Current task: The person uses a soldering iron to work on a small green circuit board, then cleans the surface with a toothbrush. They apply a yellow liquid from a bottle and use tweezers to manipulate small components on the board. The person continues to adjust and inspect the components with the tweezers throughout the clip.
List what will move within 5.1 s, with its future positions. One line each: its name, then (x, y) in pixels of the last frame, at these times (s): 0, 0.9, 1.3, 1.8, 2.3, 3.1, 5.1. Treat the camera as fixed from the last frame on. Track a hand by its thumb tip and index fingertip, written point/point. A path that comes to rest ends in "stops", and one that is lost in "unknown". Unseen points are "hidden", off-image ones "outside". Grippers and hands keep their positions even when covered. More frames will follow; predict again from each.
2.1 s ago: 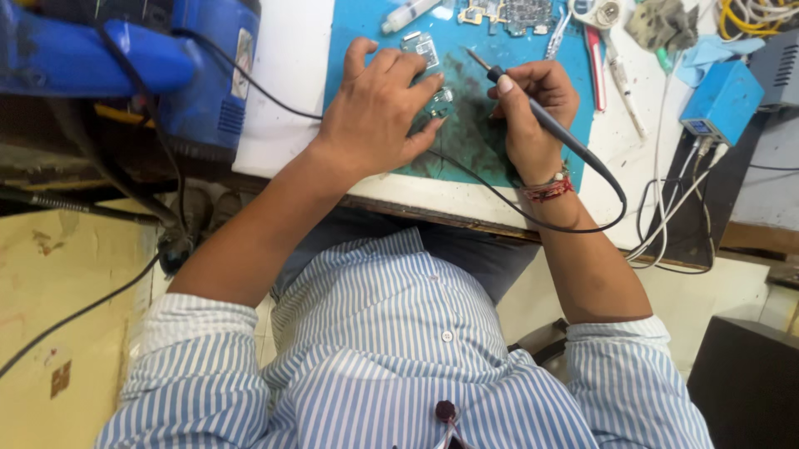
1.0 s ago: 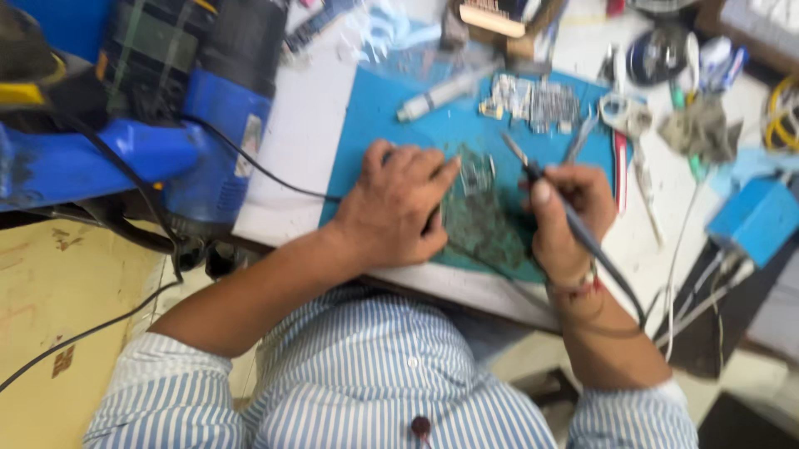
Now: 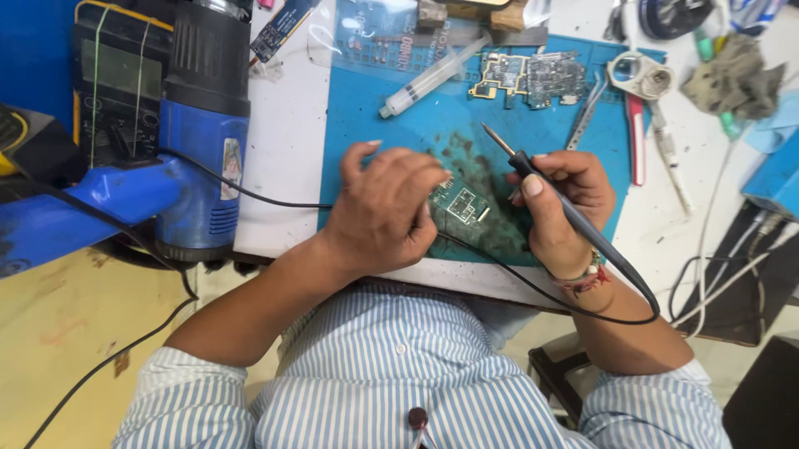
small green circuit board: (452, 197) (427, 168) (425, 170) stops
dark gray corded soldering iron: (564, 207) (531, 220) (536, 228) (523, 228) stops
left hand: (426, 209)/(443, 172) (418, 214)/(396, 158) (422, 219)/(404, 178) stops
right hand: (533, 180)/(544, 163) (480, 195)/(492, 182) (472, 197)/(485, 190) (461, 201)/(470, 190) stops

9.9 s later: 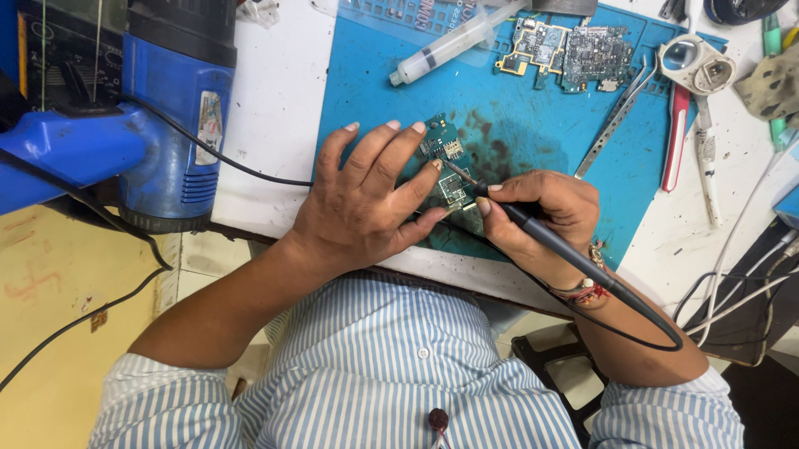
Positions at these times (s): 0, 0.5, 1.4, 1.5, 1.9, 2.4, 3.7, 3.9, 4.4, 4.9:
small green circuit board: (448, 163) (449, 164) (449, 163) (448, 163) (449, 163) (448, 163) (447, 164) (450, 165) (455, 170) (463, 153)
dark gray corded soldering iron: (552, 239) (552, 239) (561, 241) (560, 240) (552, 239) (551, 239) (550, 242) (567, 242) (595, 224) (598, 213)
left hand: (443, 212)/(433, 167) (443, 213)/(433, 167) (431, 201)/(423, 179) (434, 202)/(428, 173) (437, 204)/(433, 165) (438, 205)/(432, 164) (437, 204)/(431, 165) (438, 207)/(431, 164) (416, 193)/(466, 139) (448, 182)/(452, 125)
right hand: (484, 203)/(497, 193) (484, 203)/(498, 192) (496, 199)/(511, 194) (492, 200)/(506, 194) (486, 201)/(501, 193) (486, 202)/(500, 194) (484, 202)/(497, 194) (503, 197)/(518, 191) (559, 180)/(574, 175) (556, 167)/(571, 160)

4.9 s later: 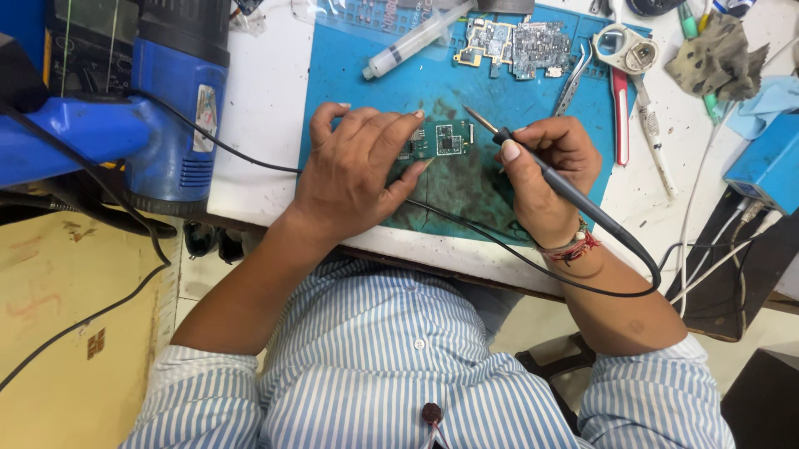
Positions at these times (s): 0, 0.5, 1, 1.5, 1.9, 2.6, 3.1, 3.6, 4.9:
small green circuit board: (428, 140) (432, 146) (446, 150) (445, 161) (445, 145) stops
dark gray corded soldering iron: (554, 181) (549, 175) (539, 174) (533, 244) (513, 242) (509, 240) stops
left hand: (420, 168)/(415, 115) (415, 179)/(416, 128) (431, 198)/(430, 153) (438, 204)/(444, 123) (439, 197)/(437, 141) (438, 194)/(438, 160) stops
right hand: (512, 145)/(524, 139) (504, 142)/(516, 133) (501, 137)/(510, 131) (498, 201)/(507, 190) (478, 202)/(490, 195) (471, 197)/(484, 195) stops

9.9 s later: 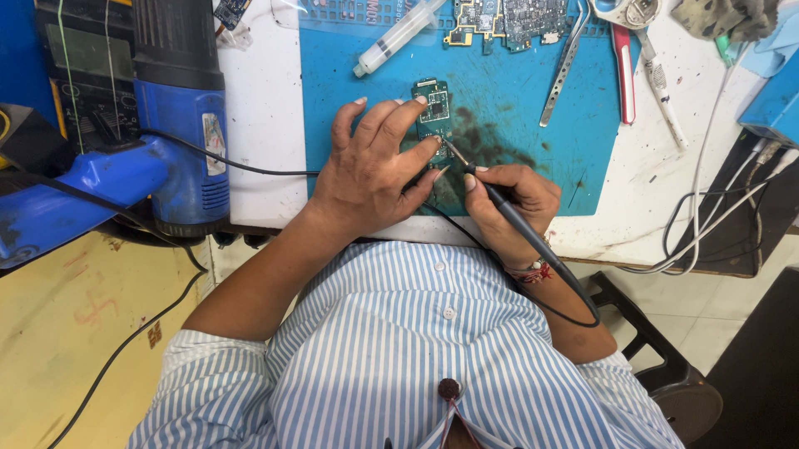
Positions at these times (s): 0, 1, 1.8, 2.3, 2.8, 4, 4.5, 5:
small green circuit board: (434, 126) (434, 125) (435, 125) (437, 125) (441, 140) (444, 150) stops
dark gray corded soldering iron: (513, 217) (513, 216) (511, 215) (525, 211) (534, 211) (524, 213) (512, 222) (507, 222)
left hand: (436, 175)/(430, 142) (437, 174)/(431, 143) (436, 174)/(431, 142) (427, 165)/(428, 130) (425, 165)/(452, 109) (447, 184)/(427, 110) (440, 188)/(424, 155) (440, 186)/(425, 154)
right hand: (473, 177)/(480, 175) (472, 176)/(480, 174) (472, 176)/(480, 172) (497, 171)/(509, 166) (507, 170)/(520, 162) (493, 172)/(506, 166) (473, 183)/(484, 183) (468, 183)/(478, 181)

